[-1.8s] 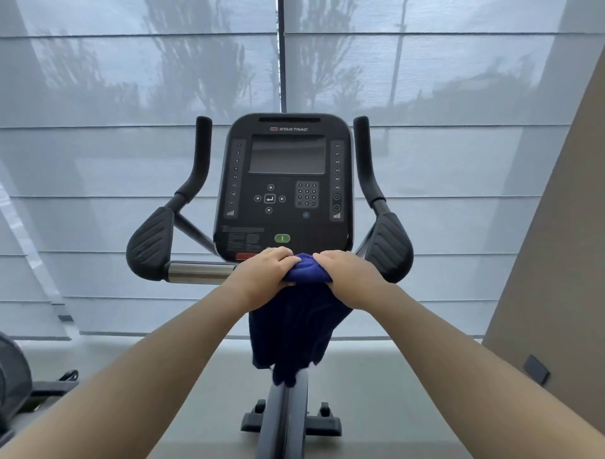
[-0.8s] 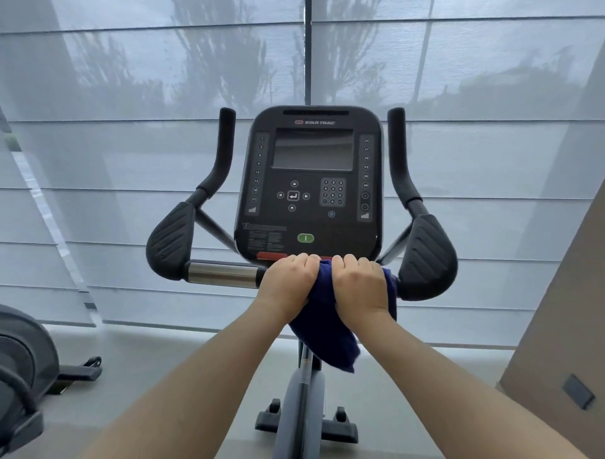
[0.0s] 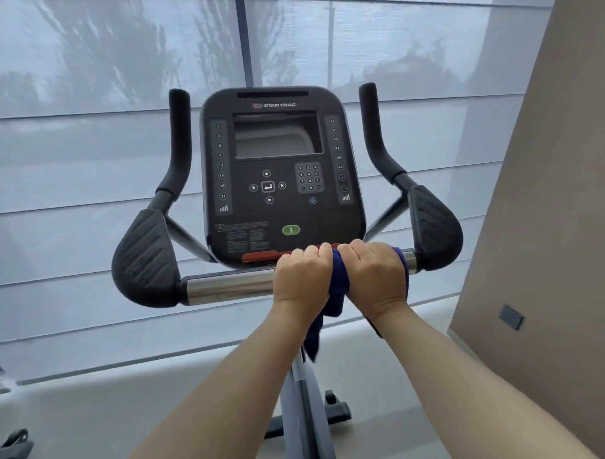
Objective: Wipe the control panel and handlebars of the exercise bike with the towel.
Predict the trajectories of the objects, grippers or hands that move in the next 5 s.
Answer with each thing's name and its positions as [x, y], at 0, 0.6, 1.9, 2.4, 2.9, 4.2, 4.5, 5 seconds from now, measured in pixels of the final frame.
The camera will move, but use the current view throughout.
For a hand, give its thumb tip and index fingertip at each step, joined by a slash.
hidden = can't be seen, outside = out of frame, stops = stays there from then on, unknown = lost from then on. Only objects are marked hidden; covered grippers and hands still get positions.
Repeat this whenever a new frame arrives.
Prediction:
blue towel: [333, 289] [332, 303] [220, 318] [231, 319] [238, 327] [159, 331] [153, 321] [151, 318]
left hand: [312, 280]/[318, 273] [316, 276]/[319, 266] [219, 286]/[214, 276] [224, 290]/[219, 280] [220, 292]/[224, 273] [100, 287]/[112, 233] [113, 279]/[125, 231] [111, 282]/[130, 237]
right hand: [355, 258]/[350, 258] [358, 265]/[352, 262] [246, 286]/[239, 276] [253, 287]/[248, 276] [257, 295]/[243, 265] [136, 251]/[165, 228] [142, 243]/[176, 214] [156, 254]/[169, 254]

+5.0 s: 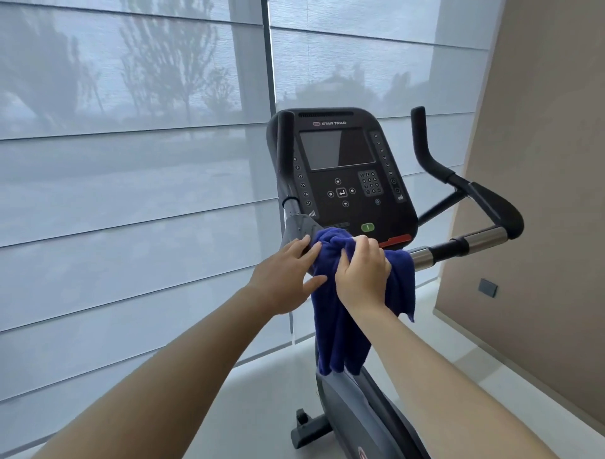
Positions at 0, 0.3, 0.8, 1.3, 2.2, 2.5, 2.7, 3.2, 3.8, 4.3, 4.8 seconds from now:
blue towel: [352, 298] [351, 296] [344, 284] [334, 292] [332, 286] [323, 284] [313, 276] [302, 281] [310, 278] [314, 287] [310, 279]
left hand: [325, 271]/[321, 234] [324, 256]/[318, 215] [314, 229]/[331, 222] [301, 270]/[319, 242] [325, 244]/[336, 221] [319, 246]/[334, 225] [302, 225]/[318, 202] [311, 225]/[339, 217] [319, 229]/[336, 233] [326, 229]/[340, 216] [308, 240]/[324, 223]
right hand: [348, 246]/[351, 245] [345, 234]/[345, 230] [338, 232]/[340, 234] [321, 278]/[333, 248] [330, 247]/[339, 237] [329, 251]/[330, 239] [308, 227]/[314, 215] [317, 238]/[335, 232] [324, 242]/[328, 232] [326, 241]/[341, 225] [320, 242]/[322, 224]

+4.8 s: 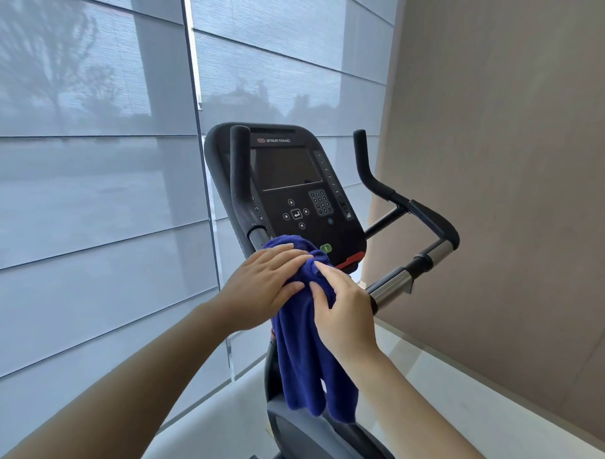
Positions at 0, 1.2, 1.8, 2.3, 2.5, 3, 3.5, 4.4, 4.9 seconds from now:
blue towel: [308, 326] [247, 274] [247, 273] [234, 244] [223, 195] [230, 209] [235, 240] [284, 301] [290, 311]
left hand: [302, 280]/[309, 255] [256, 240]/[273, 208] [251, 237]/[267, 211] [234, 199]/[250, 186] [220, 150]/[235, 134] [226, 187]/[238, 161] [237, 210]/[252, 192] [304, 270]/[318, 265] [308, 274]/[319, 265]
right hand: [314, 280]/[313, 258] [242, 235]/[263, 218] [250, 224]/[268, 214] [246, 201]/[246, 192] [234, 155]/[233, 137] [233, 193]/[243, 160] [239, 212]/[244, 206] [307, 277]/[314, 258] [310, 285]/[315, 267]

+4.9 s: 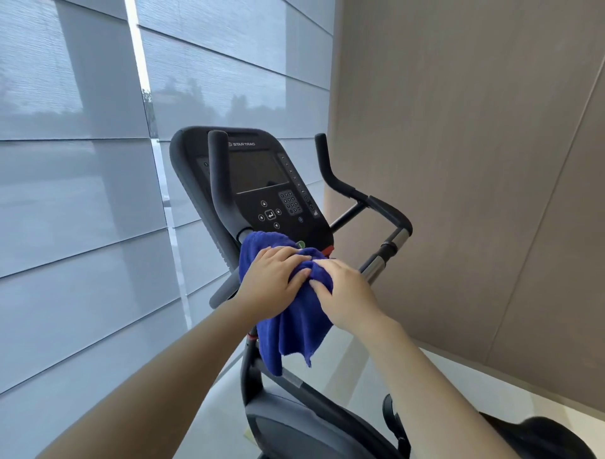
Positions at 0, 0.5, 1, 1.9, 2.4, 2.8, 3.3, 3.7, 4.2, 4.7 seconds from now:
blue towel: [293, 301] [262, 273] [201, 196] [201, 196] [218, 230] [232, 246] [291, 303] [313, 308] [334, 298] [385, 280]
left hand: [306, 266]/[312, 257] [235, 235]/[264, 223] [190, 155]/[208, 144] [186, 157]/[202, 147] [213, 227]/[223, 204] [238, 235]/[252, 212] [315, 270]/[325, 246] [345, 281]/[343, 262] [378, 276]/[369, 244] [392, 265]/[386, 231]
right hand: [311, 275]/[310, 259] [261, 263]/[267, 230] [216, 187]/[218, 154] [228, 170]/[214, 143] [255, 213]/[234, 198] [263, 235]/[252, 219] [336, 280]/[323, 258] [358, 286]/[350, 265] [395, 265]/[380, 251] [411, 261]/[406, 246]

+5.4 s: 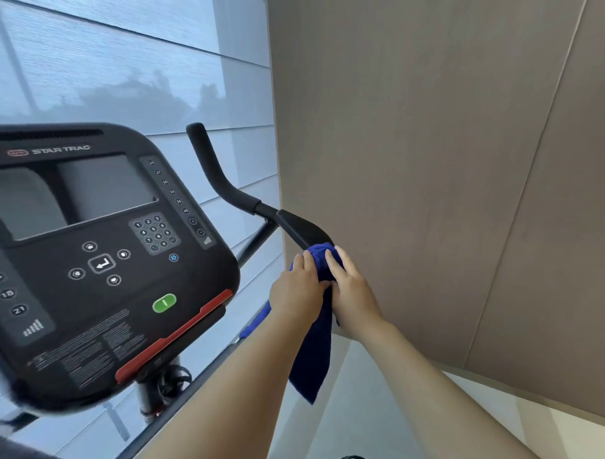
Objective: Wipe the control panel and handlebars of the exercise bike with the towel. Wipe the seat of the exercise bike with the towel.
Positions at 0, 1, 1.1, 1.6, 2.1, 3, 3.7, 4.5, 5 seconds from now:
blue towel: [312, 312] [292, 330] [283, 344] [158, 452] outside outside hidden outside outside
left hand: [325, 276]/[305, 251] [294, 321]/[291, 270] [279, 329]/[279, 277] [113, 386]/[153, 319] outside outside unknown
right hand: [337, 278]/[327, 248] [316, 301]/[311, 283] [309, 308]/[301, 293] [190, 365]/[178, 348] outside outside unknown

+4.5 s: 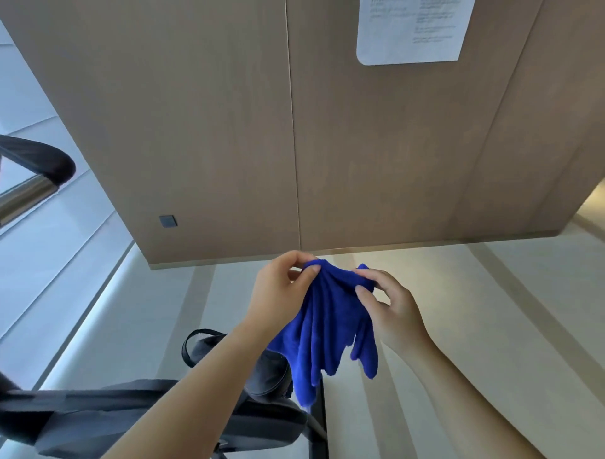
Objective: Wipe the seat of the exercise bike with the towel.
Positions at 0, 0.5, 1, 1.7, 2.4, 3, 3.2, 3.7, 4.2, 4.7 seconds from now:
blue towel: [320, 322] [310, 268] [349, 250] [323, 253] [276, 326] [258, 331] [258, 330] [264, 339] [263, 338] [260, 329]
left hand: [316, 263]/[323, 267] [328, 217]/[336, 220] [356, 204]/[362, 206] [288, 235]/[300, 227] [255, 336]/[264, 318] [264, 331]/[251, 315] [263, 328]/[250, 313] [268, 337]/[254, 322] [264, 334]/[246, 321] [250, 317]/[243, 309]
right hand: [358, 289]/[351, 274] [345, 259]/[349, 252] [351, 236]/[353, 217] [326, 226]/[325, 219] [287, 333]/[273, 313] [269, 335]/[258, 309] [267, 333]/[256, 308] [275, 335]/[259, 318] [269, 336]/[259, 312] [256, 316]/[250, 308]

